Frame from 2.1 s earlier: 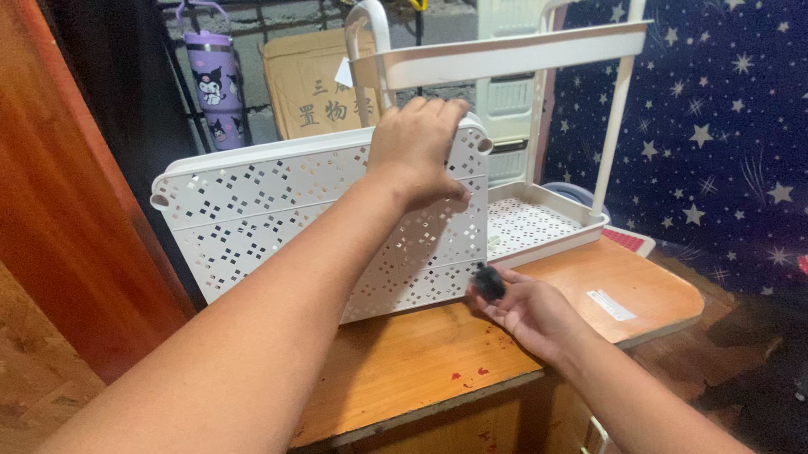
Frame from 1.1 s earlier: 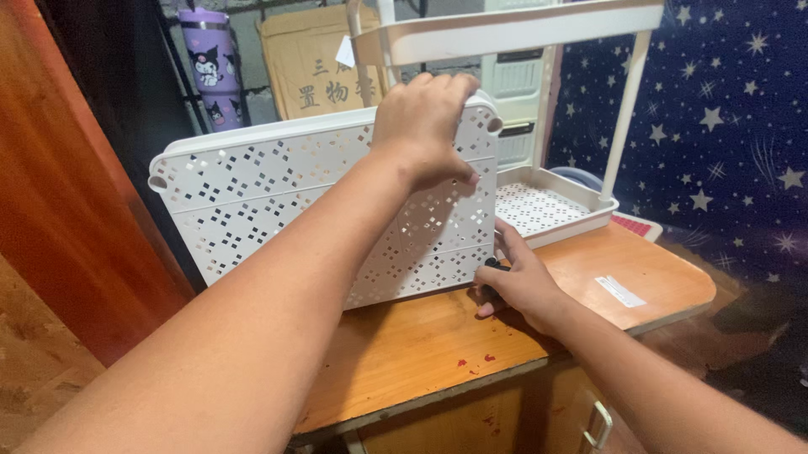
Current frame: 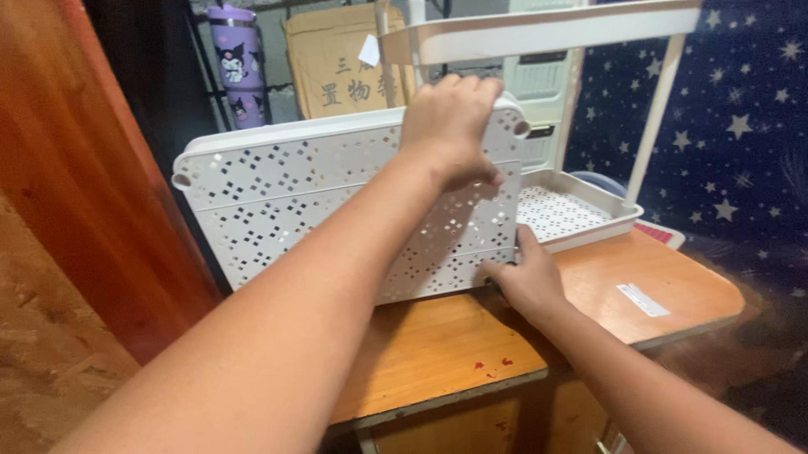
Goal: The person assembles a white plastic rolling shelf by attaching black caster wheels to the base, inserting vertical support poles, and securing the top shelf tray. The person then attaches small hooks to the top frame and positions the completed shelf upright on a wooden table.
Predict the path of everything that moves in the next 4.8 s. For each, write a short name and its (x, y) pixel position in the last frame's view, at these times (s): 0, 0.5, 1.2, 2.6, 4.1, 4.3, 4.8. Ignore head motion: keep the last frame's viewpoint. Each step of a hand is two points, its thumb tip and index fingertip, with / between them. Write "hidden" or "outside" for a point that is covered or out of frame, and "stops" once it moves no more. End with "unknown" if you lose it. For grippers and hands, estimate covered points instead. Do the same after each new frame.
white perforated base tray: (356, 208) (356, 210) (351, 209) (346, 223) (337, 212) (343, 215) (346, 221)
black caster wheel: (495, 281) (514, 271) (528, 283) (528, 281) (500, 298) (508, 303) (508, 307)
left hand: (507, 190)/(496, 95) (499, 187)/(496, 96) (512, 133)/(485, 86) (522, 135)/(489, 96) (503, 151)/(464, 95) (512, 163)/(460, 109) (512, 167)/(464, 113)
right hand: (481, 268)/(498, 236) (487, 256)/(527, 245) (559, 225)/(500, 240) (539, 254)/(522, 256) (514, 244)/(516, 232) (498, 249)/(498, 242) (478, 264)/(480, 248)

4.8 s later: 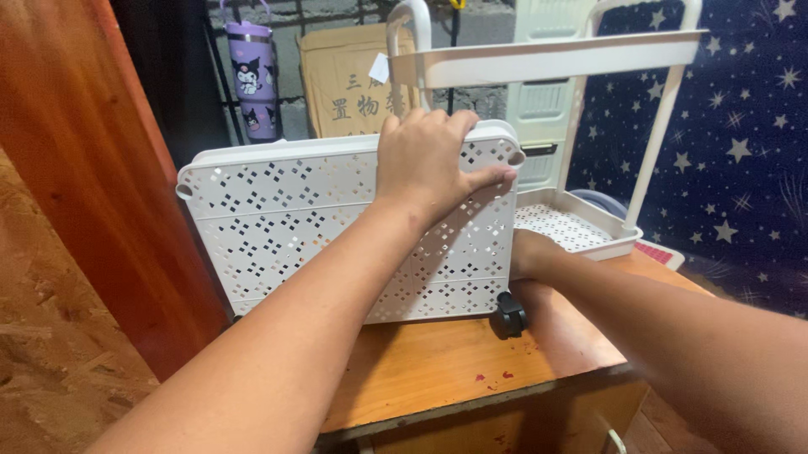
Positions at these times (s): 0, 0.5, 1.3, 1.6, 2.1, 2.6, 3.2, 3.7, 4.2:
black caster wheel: hidden hidden (547, 209) (548, 182) (527, 189) (527, 172) (548, 146) (551, 154) (545, 167)
left hand: (515, 182)/(470, 129) (521, 181)/(475, 128) (517, 183)/(473, 129) (511, 183)/(470, 131) (512, 174)/(472, 130) (494, 180)/(468, 134) (529, 168)/(470, 135) (533, 165)/(474, 130) (510, 198)/(474, 127)
right hand: (480, 274)/(482, 259) (472, 270)/(470, 271) (557, 199)/(541, 207) (572, 172)/(555, 187) (538, 165)/(520, 181) (535, 172)/(508, 185) (542, 173)/(529, 163) (547, 185)/(540, 129) (511, 173)/(535, 158)

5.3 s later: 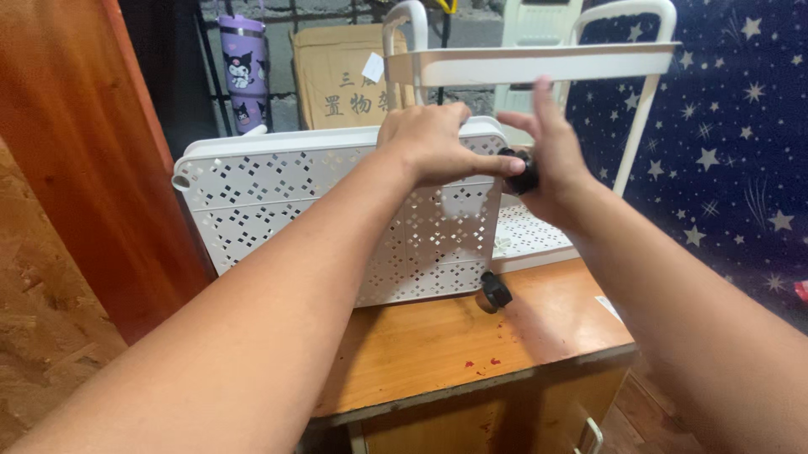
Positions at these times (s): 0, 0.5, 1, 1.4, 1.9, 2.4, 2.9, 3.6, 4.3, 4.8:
black caster wheel: (495, 293) (497, 292) (496, 298) (500, 299) (500, 307) (498, 301) (495, 306) (498, 313) stops
black caster wheel: (520, 172) (506, 172) (514, 170) (501, 171) (500, 182) (502, 167) (503, 178) (509, 182) (506, 181) (498, 186)
left hand: (520, 178)/(462, 141) (516, 170)/(457, 140) (523, 155)/(452, 137) (519, 155)/(459, 135) (519, 166)/(462, 139) (514, 194)/(466, 120) (510, 182)/(460, 137) (525, 176)/(467, 136) (528, 156)/(476, 132) (521, 166)/(468, 145)
right hand: (552, 84)/(495, 121) (556, 105)/(501, 128) (558, 104)/(494, 128) (531, 136)/(508, 134) (525, 134)/(503, 137) (527, 145)/(488, 163) (527, 163)/(492, 171) (540, 160)/(499, 167) (545, 120)/(490, 148) (533, 145)/(507, 149)

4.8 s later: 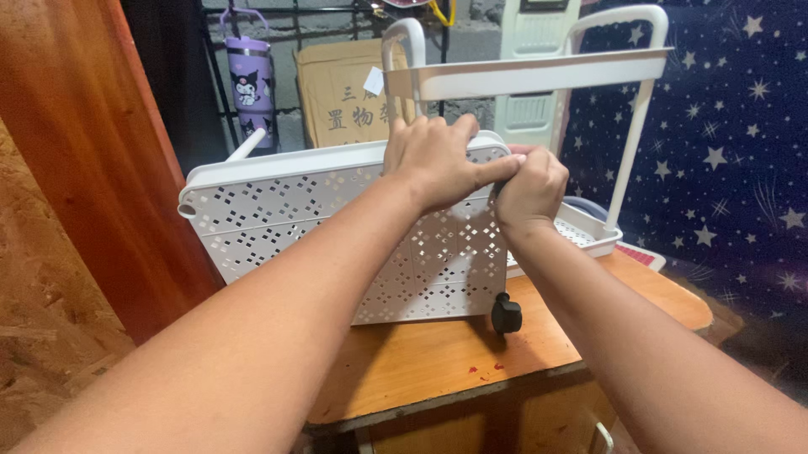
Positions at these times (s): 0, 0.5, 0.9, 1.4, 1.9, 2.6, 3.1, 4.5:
white perforated base tray: (353, 235) (354, 233) (349, 233) (349, 238) (353, 242) (358, 235) (403, 237) (479, 240)
black caster wheel: (506, 315) (508, 314) (493, 313) (494, 312) (520, 320) (511, 323) (553, 316) hidden
black caster wheel: (500, 189) (515, 185) (519, 190) (528, 195) (537, 180) (534, 193) (579, 186) (648, 185)
black caster wheel: hidden hidden hidden hidden hidden hidden (577, 226) (487, 245)
left hand: (521, 169)/(469, 150) (530, 165)/(471, 145) (514, 178)/(462, 136) (504, 168)/(474, 130) (507, 151)/(473, 124) (508, 166)/(476, 132) (556, 163)/(517, 138) (386, 197)/(344, 166)
right hand: (533, 148)/(508, 152) (538, 139)/(507, 145) (480, 211)/(469, 220) (468, 268)/(456, 258) (496, 303)/(483, 291) (496, 226)/(505, 213) (591, 177)/(570, 197) (479, 229)/(479, 218)

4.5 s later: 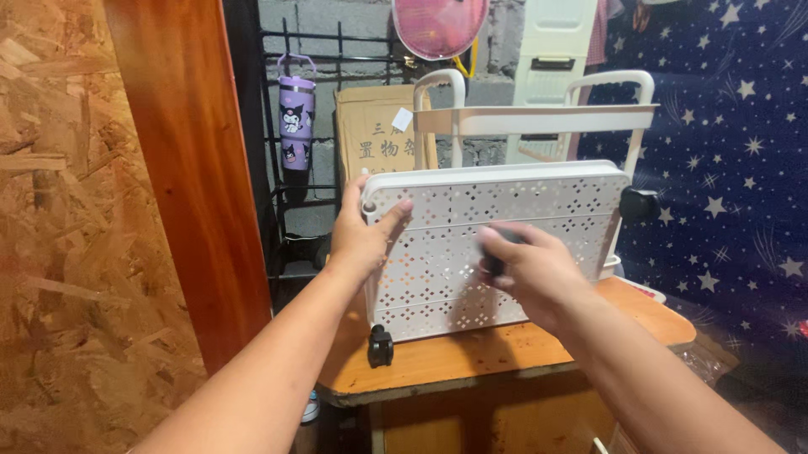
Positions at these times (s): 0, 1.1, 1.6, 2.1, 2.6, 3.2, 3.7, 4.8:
white perforated base tray: (490, 250) (489, 233) (494, 233) (491, 234) (489, 232) (502, 241) stops
black caster wheel: hidden (596, 289) (600, 290) (600, 291) (608, 302) (619, 316) hidden hidden
black caster wheel: (639, 206) (618, 182) (623, 182) (623, 180) (623, 174) (653, 188) stops
black caster wheel: (497, 253) (401, 200) (400, 209) (394, 207) (393, 203) stops
left hand: (410, 206)/(374, 178) (392, 217)/(369, 157) (379, 203)/(370, 167) (396, 196)/(372, 177) (391, 192)/(374, 174) (397, 196)/(380, 173) (396, 199)/(380, 175) (371, 197)/(370, 181)
right hand: (491, 237)/(490, 230) (388, 216)/(403, 189) (391, 230)/(397, 186) (384, 222)/(400, 174) (397, 208)/(402, 153) (398, 208)/(394, 158) (397, 224)/(387, 164) (379, 219)/(379, 177)

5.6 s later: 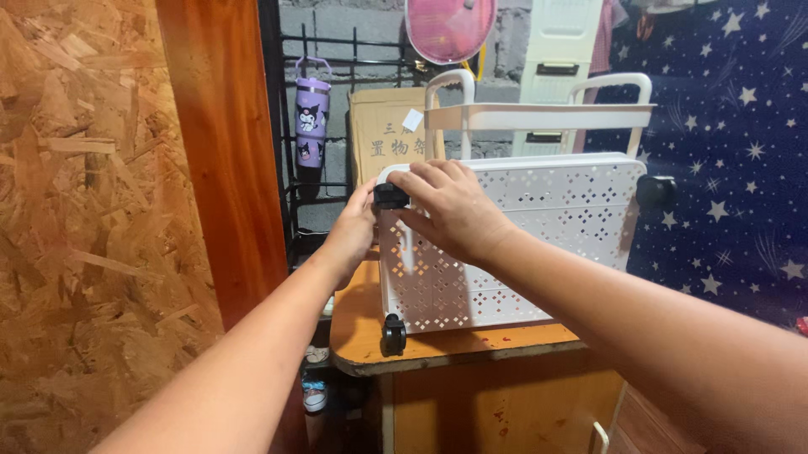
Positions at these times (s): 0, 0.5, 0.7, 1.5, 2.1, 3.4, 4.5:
left hand: (373, 205)/(382, 181) (373, 194)/(383, 181) (379, 200)/(384, 181) (375, 190)/(386, 180) (374, 189)/(384, 179) (380, 206)/(378, 183) (382, 207)/(389, 174)
right hand: (400, 218)/(395, 178) (406, 223)/(393, 181) (405, 223)/(392, 182) (406, 220)/(395, 183) (403, 187)/(394, 161) (360, 202)/(392, 162) (369, 190)/(393, 170)

